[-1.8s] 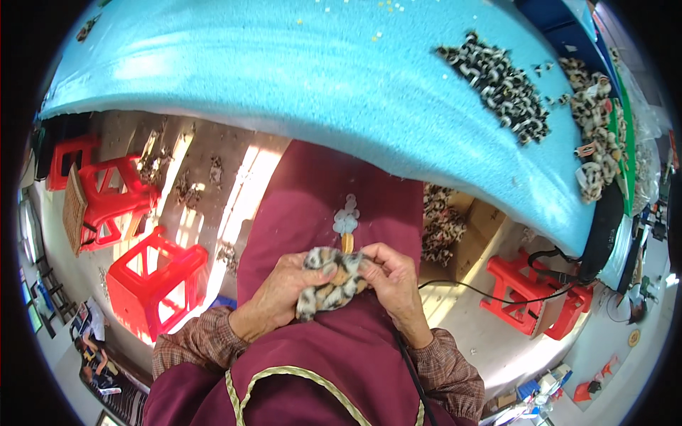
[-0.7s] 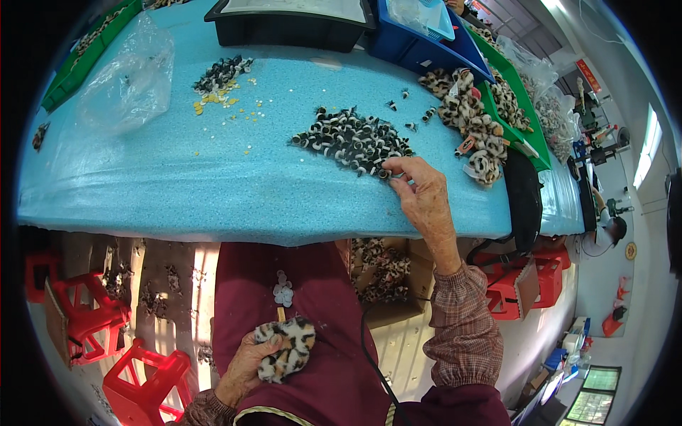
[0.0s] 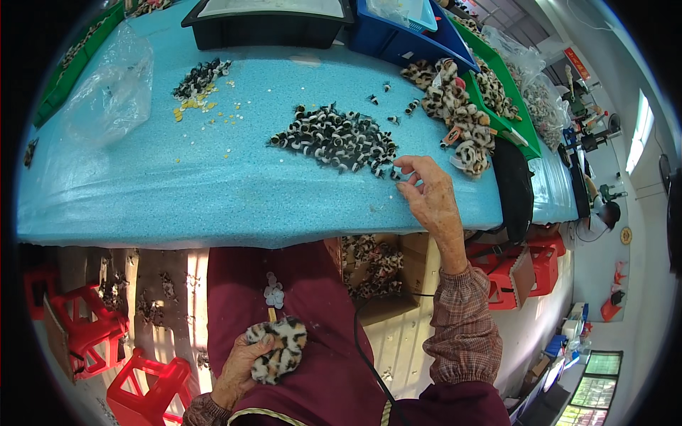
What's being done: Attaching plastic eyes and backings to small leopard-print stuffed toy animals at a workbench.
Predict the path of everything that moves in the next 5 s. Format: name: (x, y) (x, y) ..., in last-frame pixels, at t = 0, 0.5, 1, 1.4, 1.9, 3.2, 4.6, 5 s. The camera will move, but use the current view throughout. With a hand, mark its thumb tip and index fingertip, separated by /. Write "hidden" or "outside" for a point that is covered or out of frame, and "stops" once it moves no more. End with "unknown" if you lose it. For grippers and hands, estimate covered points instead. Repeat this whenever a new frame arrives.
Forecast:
leopard-print plush toy: (277, 349) (276, 352) (281, 345) (281, 343) (281, 347) (291, 388) (294, 382) (289, 379)
plastic toy eye: (394, 174) (390, 176) (316, 327) (295, 338) (292, 339) hidden hidden hidden
white plastic backing washer: hidden hidden hidden hidden hidden hidden (291, 296) (289, 310)
left hand: (269, 333)/(277, 331) (269, 337)/(274, 332) (266, 331)/(280, 328) (268, 333)/(278, 328) (281, 350)/(278, 330) (281, 384)/(275, 379) (282, 386)/(283, 375) (281, 392)/(283, 376)
right hand: (401, 184)/(398, 162) (393, 179)/(393, 168) (317, 325)/(311, 316) (298, 339)/(292, 329) (295, 342)/(290, 332) (311, 393)/(303, 387) (293, 294)/(289, 287) (289, 318)/(287, 305)

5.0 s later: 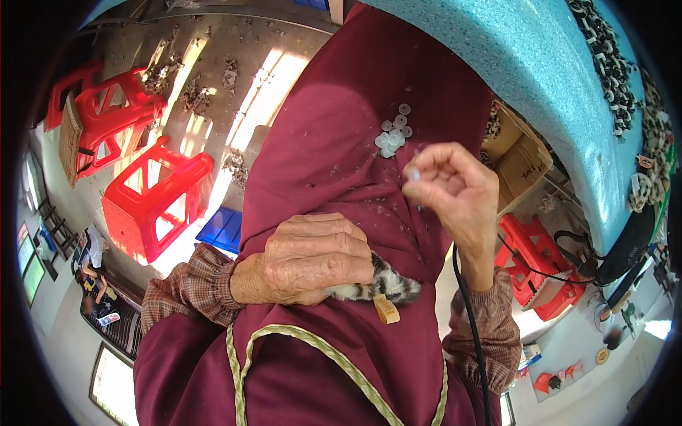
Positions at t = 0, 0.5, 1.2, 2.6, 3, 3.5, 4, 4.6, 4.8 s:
leopard-print plush toy: (375, 283) (372, 279) (364, 264) (355, 259) (357, 252) (362, 229) (358, 229) (351, 217) (356, 223)
plastic toy eye: hidden hidden hidden hidden hidden hidden (350, 229) (351, 206) hidden
white plastic backing washer: (412, 174) (374, 251) (368, 235) hidden hidden hidden hidden hidden hidden
left hand: (355, 300)/(364, 270) (360, 291)/(365, 262) (358, 259)/(364, 233) (349, 249)/(364, 226) (342, 241)/(357, 216) (357, 222)/(356, 193) (363, 249)/(376, 211) (362, 217)/(368, 195) (360, 228)/(369, 203)
right hand: (405, 184)/(414, 166) (375, 252)/(371, 242) (375, 240)/(369, 231) (368, 259)/(364, 242) (363, 247)/(361, 232) (370, 216)/(367, 202) (382, 190)/(389, 173) (390, 185)/(375, 186) (388, 193)/(381, 192)

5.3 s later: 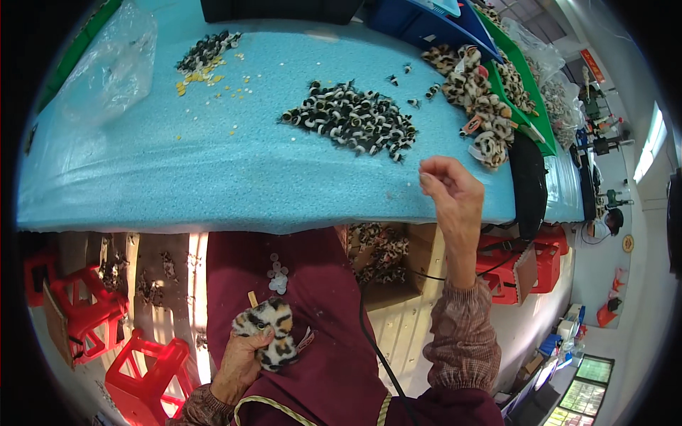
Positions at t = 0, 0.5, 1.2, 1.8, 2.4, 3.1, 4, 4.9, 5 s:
leopard-print plush toy: (267, 332) (263, 331) (261, 328) (267, 325) (272, 329) (285, 347) (275, 363) (284, 369) (285, 372)
plastic toy eye: (397, 157) (403, 160) (430, 163) (290, 321) (290, 331) hidden hidden hidden hidden
left hand: (269, 329)/(271, 315) (263, 327)/(267, 315) (264, 324)/(264, 306) (270, 322)/(267, 303) (290, 342)/(273, 326) (301, 367)/(292, 346) (276, 359)/(266, 339) (282, 371)/(285, 353) (286, 371)/(288, 355)
right hand: (423, 174)/(421, 166) (404, 164)/(398, 153) (434, 163)/(429, 153) (292, 324)/(287, 312) (291, 328)/(288, 321) (294, 334)/(285, 329) (288, 353)/(293, 349) (299, 298)/(294, 296) (289, 266)/(281, 263)

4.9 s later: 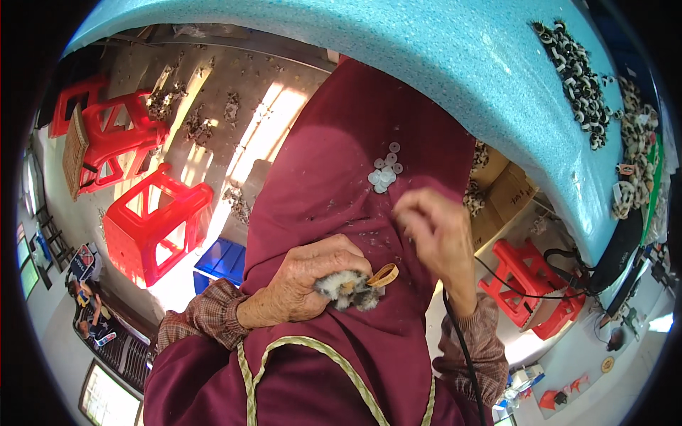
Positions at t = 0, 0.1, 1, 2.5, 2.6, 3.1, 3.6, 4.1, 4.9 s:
leopard-print plush toy: (350, 290) (348, 294) (328, 300) (328, 265) (331, 265) (336, 258) (342, 248) (354, 254) (357, 251)
plastic toy eye: hidden hidden hidden hidden hidden hidden (335, 238) (355, 246) (383, 240)
plastic toy eye: hidden hidden hidden hidden hidden hidden hidden (368, 250) (390, 247)
white plastic backing washer: (397, 168) (397, 168) (348, 260) hidden hidden hidden hidden hidden hidden
left hand: (342, 288)/(366, 273) (347, 290)/(369, 276) (337, 303)/(354, 295) (338, 262)/(335, 228) (343, 266)/(343, 230) (342, 267)/(343, 236) (343, 240)/(357, 229) (349, 228)/(359, 225) (349, 220)/(366, 233)
right hand: (407, 211)/(404, 208) (413, 169)/(408, 162) (346, 260)/(341, 249) (340, 272)/(352, 251) (338, 275)/(352, 253) (347, 268)/(354, 255) (373, 222)/(384, 217) (386, 224)/(377, 219) (388, 206)/(373, 201)

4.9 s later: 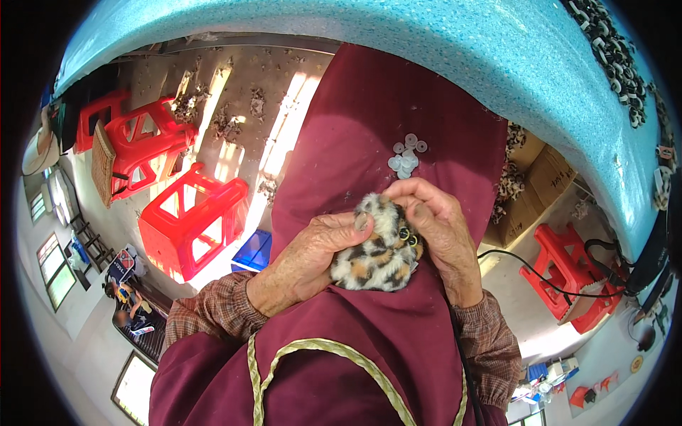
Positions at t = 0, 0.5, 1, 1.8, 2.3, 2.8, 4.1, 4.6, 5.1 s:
leopard-print plush toy: (376, 246) (378, 254) (372, 242) (371, 242) (379, 247) (377, 255) (376, 288) (356, 292) (352, 293)
plastic toy eye: (404, 233) (405, 241) (384, 229) (382, 228) (399, 229) hidden hidden hidden hidden
plastic toy eye: (412, 241) (414, 249) (395, 239) (394, 236) (410, 238) hidden hidden hidden hidden
plastic toy eye: hidden hidden hidden (613, 125) (454, 240) (396, 257) hidden hidden hidden
left hand: (366, 214)/(387, 225) (371, 225)/(388, 238) (358, 212)/(373, 216) (358, 213)/(372, 215) (370, 208)/(390, 226) (379, 224)/(389, 235) (366, 281)/(377, 269) (338, 301)/(334, 286) (333, 293)/(327, 286)
right hand: (407, 197)/(393, 191) (397, 214)/(388, 204) (604, 174)/(600, 164) (610, 126)/(615, 115) (457, 239)/(455, 221) (400, 262)/(399, 245) (393, 289)/(395, 268) (372, 306)/(370, 300) (376, 299)/(366, 293)

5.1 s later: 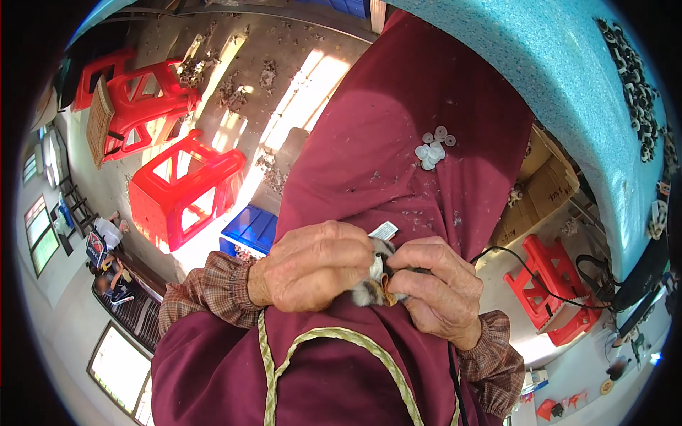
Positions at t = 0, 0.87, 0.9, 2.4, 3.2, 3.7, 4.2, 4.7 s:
leopard-print plush toy: (376, 277) (390, 287) (390, 287) (386, 283) (379, 277) (379, 270) (377, 260) (378, 267)
white plastic backing washer: (450, 140) hidden hidden (405, 240) (379, 250) (383, 247) hidden hidden
left hand: (356, 275)/(352, 267) (376, 281)/(384, 271) (376, 281)/(383, 271) (369, 287)/(377, 271) (365, 277)/(373, 264) (379, 264)/(380, 242) (379, 259)/(380, 232) (378, 261)/(386, 243)
right hand: (396, 285)/(393, 278) (458, 147)/(448, 133) (456, 147)/(446, 132) (407, 236)/(400, 222) (392, 253)/(382, 238) (392, 246)/(387, 239) (396, 273)/(397, 253) (382, 274)/(393, 254)

